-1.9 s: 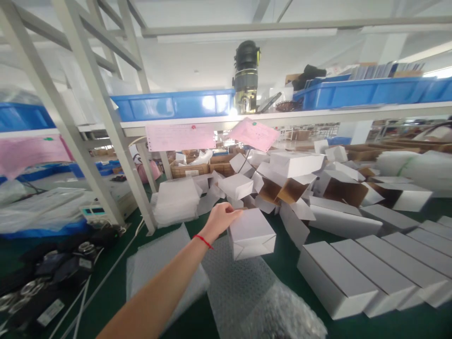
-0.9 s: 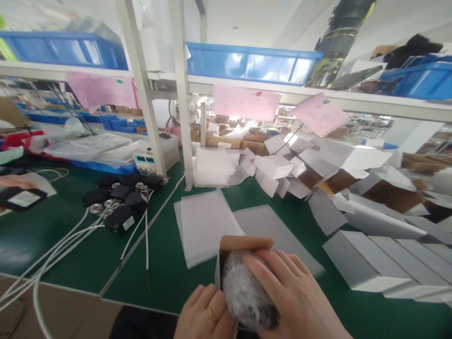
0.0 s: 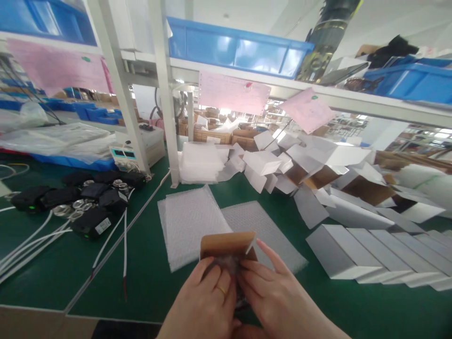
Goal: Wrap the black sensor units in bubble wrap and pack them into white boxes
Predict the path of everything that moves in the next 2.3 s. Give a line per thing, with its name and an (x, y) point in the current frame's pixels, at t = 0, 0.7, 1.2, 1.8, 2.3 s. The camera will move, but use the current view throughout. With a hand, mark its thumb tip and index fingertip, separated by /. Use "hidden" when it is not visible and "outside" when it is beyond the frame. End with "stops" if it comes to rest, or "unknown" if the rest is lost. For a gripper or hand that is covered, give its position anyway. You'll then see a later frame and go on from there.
white cardboard box: (227, 268) (222, 278) (223, 294) stops
bubble-wrapped sensor unit: (229, 273) (221, 291) hidden hidden hidden
right hand: (225, 307)/(230, 285) (233, 270)/(222, 253) (236, 337)/(225, 289) (219, 325)/(206, 289) (223, 323)/(209, 295)

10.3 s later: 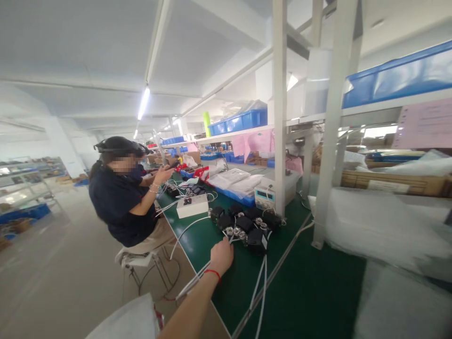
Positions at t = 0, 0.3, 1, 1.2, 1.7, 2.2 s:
bunch of black sensor units with white cables: (239, 229) (249, 242) (272, 265) (286, 273) stops
left hand: (232, 245)/(227, 244) (248, 259)/(243, 263) (269, 299)/(264, 302) outside/(301, 337) unknown

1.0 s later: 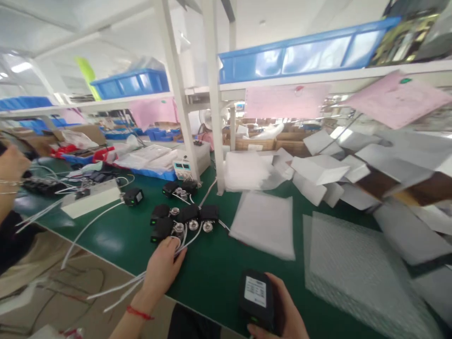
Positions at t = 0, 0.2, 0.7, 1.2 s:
black sensor unit with white label: (258, 299) (261, 312) (261, 322) (257, 308)
left hand: (183, 247)/(180, 252) (199, 264)/(196, 256) outside/(245, 290) (247, 320)/(242, 288)
right hand: (255, 328)/(260, 279) outside/(256, 285) outside/(259, 292) (252, 336)/(256, 289)

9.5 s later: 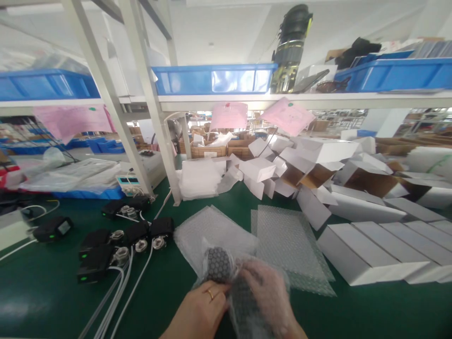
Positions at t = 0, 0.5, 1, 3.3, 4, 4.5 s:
black sensor unit with white label: (219, 266) (223, 262) (232, 265) (274, 265) (225, 261) (225, 263)
bubble wrap sheet: (240, 287) (235, 273) (243, 268) (277, 267) (225, 261) (225, 263)
white cardboard box: (257, 169) (257, 169) (257, 169) (230, 258) stops
left hand: (221, 302)/(231, 303) (211, 292)/(228, 294) (235, 281)/(233, 253) (206, 299)/(210, 256) (210, 296)/(212, 255) (209, 295)/(214, 254)
right hand: (249, 268)/(242, 266) (245, 287)/(239, 294) (252, 265)/(252, 275) (281, 259)/(282, 237) (234, 290)/(222, 249) (238, 265)/(236, 265)

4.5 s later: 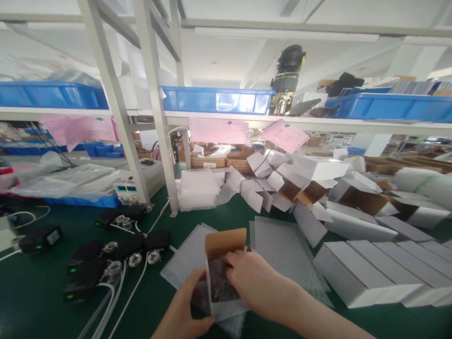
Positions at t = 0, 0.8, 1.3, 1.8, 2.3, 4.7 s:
black sensor unit with white label: (223, 281) outside (220, 336) hidden hidden hidden
bubble wrap sheet: (223, 281) outside (220, 336) hidden hidden hidden
white cardboard box: (227, 278) (215, 332) (213, 323) (210, 337) (210, 335) (315, 268)
right hand: (236, 284)/(234, 283) outside/(232, 296) (228, 305)/(221, 289) outside outside/(200, 331) (318, 264)/(331, 258)

